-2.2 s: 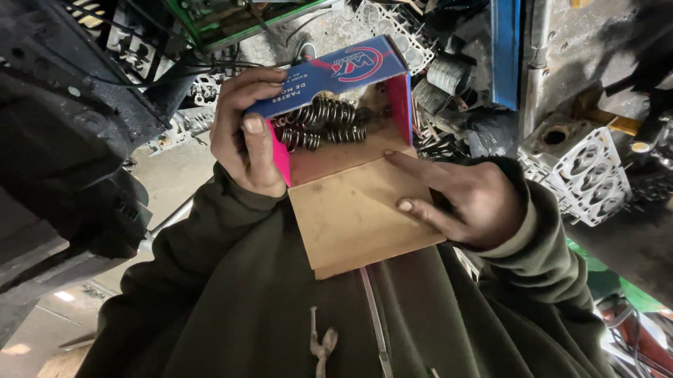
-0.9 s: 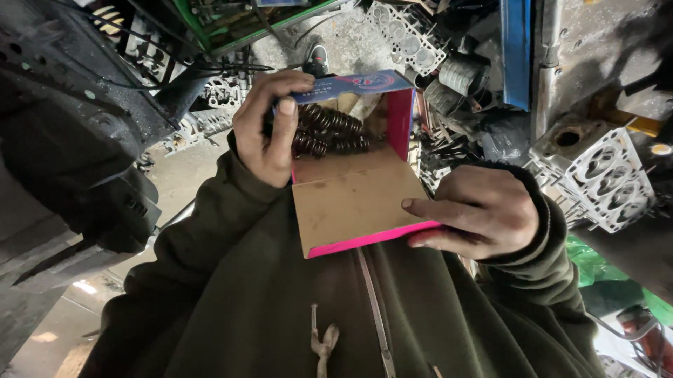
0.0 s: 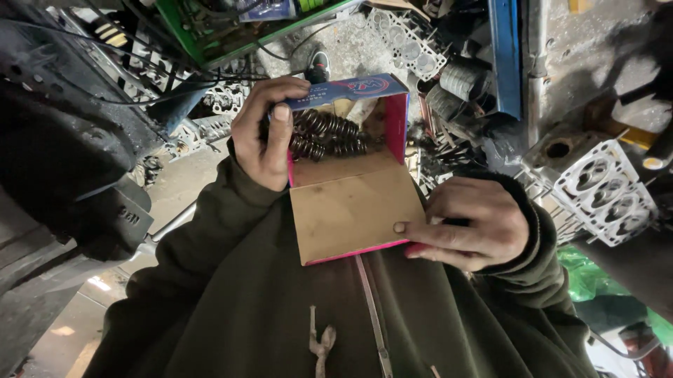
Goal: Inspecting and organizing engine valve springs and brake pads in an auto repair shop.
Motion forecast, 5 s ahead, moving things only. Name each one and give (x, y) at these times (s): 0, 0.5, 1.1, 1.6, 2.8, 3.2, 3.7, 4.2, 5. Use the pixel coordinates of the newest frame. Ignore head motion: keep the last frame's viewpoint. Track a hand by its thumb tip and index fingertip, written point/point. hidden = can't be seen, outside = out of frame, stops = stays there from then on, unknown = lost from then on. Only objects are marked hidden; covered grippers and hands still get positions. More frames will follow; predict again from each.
pink and blue cardboard box of valve springs: (347, 152) (459, 172) (475, 270) (528, 270) (650, 319) outside outside outside outside
left hand: (285, 103)/(299, 93) (370, 121)/(379, 110) (416, 197)/(421, 189) (467, 207)/(469, 196) (631, 271)/(634, 264) outside outside outside outside
right hand: (409, 254)/(406, 230) (502, 266)/(492, 244) (478, 346)/(469, 337) (509, 352)/(515, 328) (629, 356)/(634, 327) outside outside outside outside

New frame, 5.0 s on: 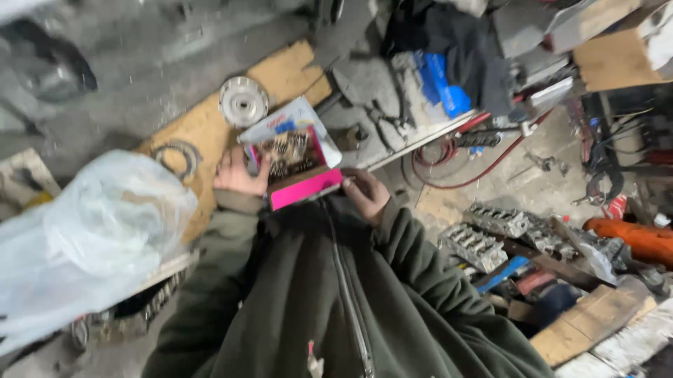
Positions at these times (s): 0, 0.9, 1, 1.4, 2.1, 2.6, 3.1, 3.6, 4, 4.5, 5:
pink and blue cardboard box of valve springs: (292, 163) (288, 145) (280, 146) (255, 150) (276, 130) (283, 133) (289, 147) (289, 147) (289, 147) (287, 155) (285, 161)
small gray rectangular case: hidden hidden hidden hidden hidden hidden (540, 14) (416, 174) (223, 213) (253, 151) (274, 199)
small blue cap: hidden hidden hidden hidden hidden hidden outside (615, 14) (492, 100) (379, 125) (363, 122)
left hand: (269, 156)/(246, 146) (316, 159)/(308, 139) (319, 155)/(310, 135) (321, 139)/(302, 122) (332, 127)/(317, 111) (323, 129)/(315, 117) (449, 88)/(448, 54) (429, 180)/(405, 175) (245, 203)/(227, 215) (267, 149)/(255, 146) (293, 191)/(288, 183)
right hand: (347, 183)/(342, 175) (489, 122)/(483, 112) (520, 111)/(515, 102) (638, 38)/(632, 31) outside outside (551, 20)/(548, 6) (430, 165)/(430, 176) (447, 115)/(445, 122) (369, 125)/(371, 116) (368, 142)/(365, 146)

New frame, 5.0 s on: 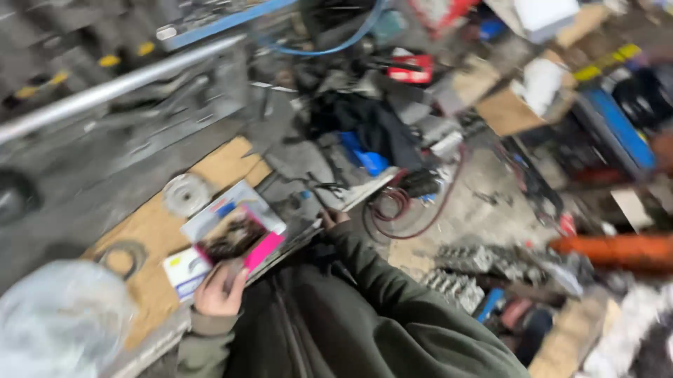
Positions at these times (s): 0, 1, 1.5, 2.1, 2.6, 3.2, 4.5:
pink and blue cardboard box of valve springs: (238, 239) (240, 241) (249, 239) (242, 247) (233, 252) hidden (256, 238)
small gray rectangular case: (230, 276) (279, 290) (260, 306) (182, 269) (26, 340) (120, 289) (249, 273)
large white plastic bag with handles: (58, 328) (58, 328) (58, 328) (58, 328) (65, 330) (158, 280) outside
small crumpled translucent plastic bag: (79, 310) (79, 310) (79, 310) (145, 258) stops
left hand: (248, 266)/(243, 259) (288, 295)/(276, 283) (271, 310)/(258, 299) (196, 269)/(188, 269) (12, 329)/(19, 323) (128, 294)/(113, 277) (256, 274)/(247, 268)
right hand: (325, 210)/(324, 214) (338, 261)/(335, 249) (319, 235)/(320, 229) (292, 256)/(287, 248) (282, 266)/(284, 250) (287, 268)/(292, 253) (289, 305)/(278, 291)

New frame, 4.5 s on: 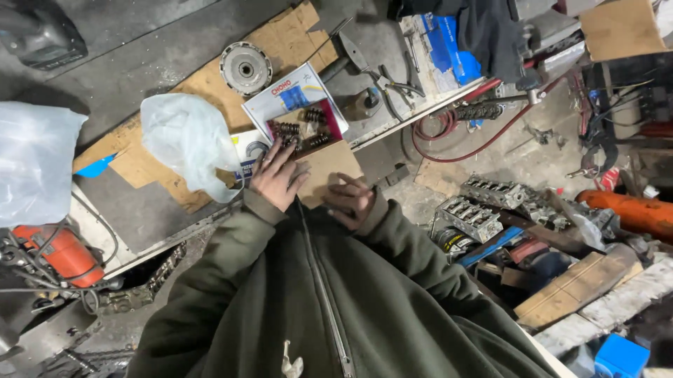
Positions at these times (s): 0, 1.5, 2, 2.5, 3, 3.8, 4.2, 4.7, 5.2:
pink and blue cardboard box of valve springs: (310, 138) (313, 147) (308, 132) (304, 127) (302, 125) (298, 123) (295, 125) (284, 135) (302, 137)
small gray rectangular case: (298, 173) (292, 182) (292, 163) (296, 163) (296, 164) (294, 161) (289, 162) (282, 176) (321, 181)
left hand: (305, 176)/(295, 168) (298, 175)/(291, 164) (298, 162)/(291, 151) (303, 163)/(297, 154) (303, 169)/(297, 156) (296, 168)/(296, 151) (294, 167)/(292, 153) (292, 172)/(282, 161) (336, 171)/(330, 157)
right hand: (334, 212)/(325, 197) (349, 125)/(353, 118) (330, 161)/(326, 138) (320, 145)/(325, 134) (322, 142)/(325, 129) (309, 147)/(302, 138) (299, 152)/(290, 142) (309, 166)/(296, 146) (393, 165)/(393, 160)

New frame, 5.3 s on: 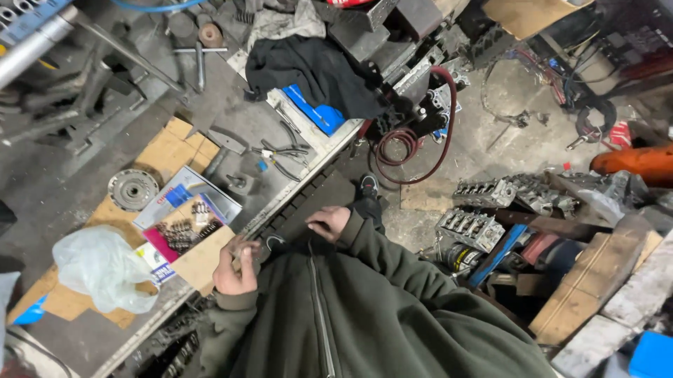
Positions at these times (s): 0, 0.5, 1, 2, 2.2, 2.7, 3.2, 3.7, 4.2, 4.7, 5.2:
small gray rectangular case: (240, 257) (362, 190) (374, 220) (411, 236) (415, 220) hidden hidden hidden hidden hidden hidden
black and gray rags: (305, 71) (313, 72) (308, 65) (408, 211) (415, 210) (437, 210) (422, 211) (412, 214) (417, 220) (418, 198) (444, 222)
left hand: (247, 247)/(241, 236) (360, 187)/(355, 186) (375, 212)/(367, 212) (411, 232)/(403, 230) (422, 215)/(408, 215) (448, 205)/(424, 199) (432, 207)/(413, 212) (440, 225)/(418, 240) (440, 227)/(404, 246) (435, 207)/(422, 205) (456, 223)/(438, 218)
right hand: (314, 224)/(312, 219) (332, 114)/(324, 85) (350, 86)/(340, 77) (437, 216)/(399, 208) (438, 213)/(399, 210) (431, 214)/(425, 216) (438, 213)/(429, 227) (413, 215)/(405, 229) (433, 226)/(411, 233) (401, 182)/(399, 196) (442, 202)/(423, 198)

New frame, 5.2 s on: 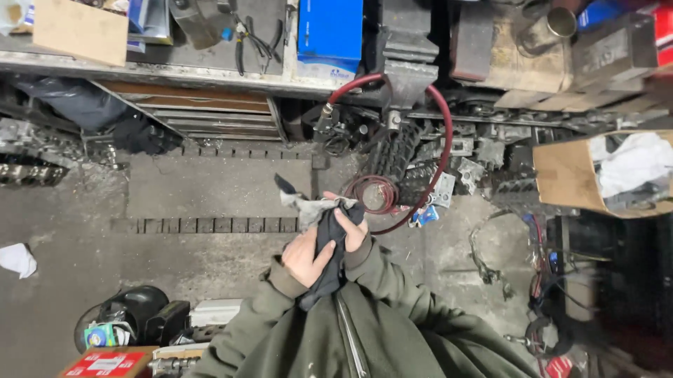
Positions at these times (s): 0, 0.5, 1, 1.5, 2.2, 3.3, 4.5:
small gray rectangular case: hidden hidden (329, 232) (382, 159) (215, 92) (128, 47) (93, 2)
black and gray rags: (326, 239) (334, 221) (318, 230) (304, 144) (245, 35) stops
left hand: (331, 242)/(322, 225) (323, 249)/(330, 224) (308, 243)/(309, 217) (294, 131)/(287, 101) (208, 79)/(202, 64) (127, 45)/(131, 43) (104, 8)/(115, 11)
right hand: (338, 211)/(327, 194) (362, 223)/(366, 205) (328, 242)/(326, 221) (373, 166)/(369, 153) (233, 114)/(232, 102) (146, 57)/(160, 56) (111, 21)/(125, 15)

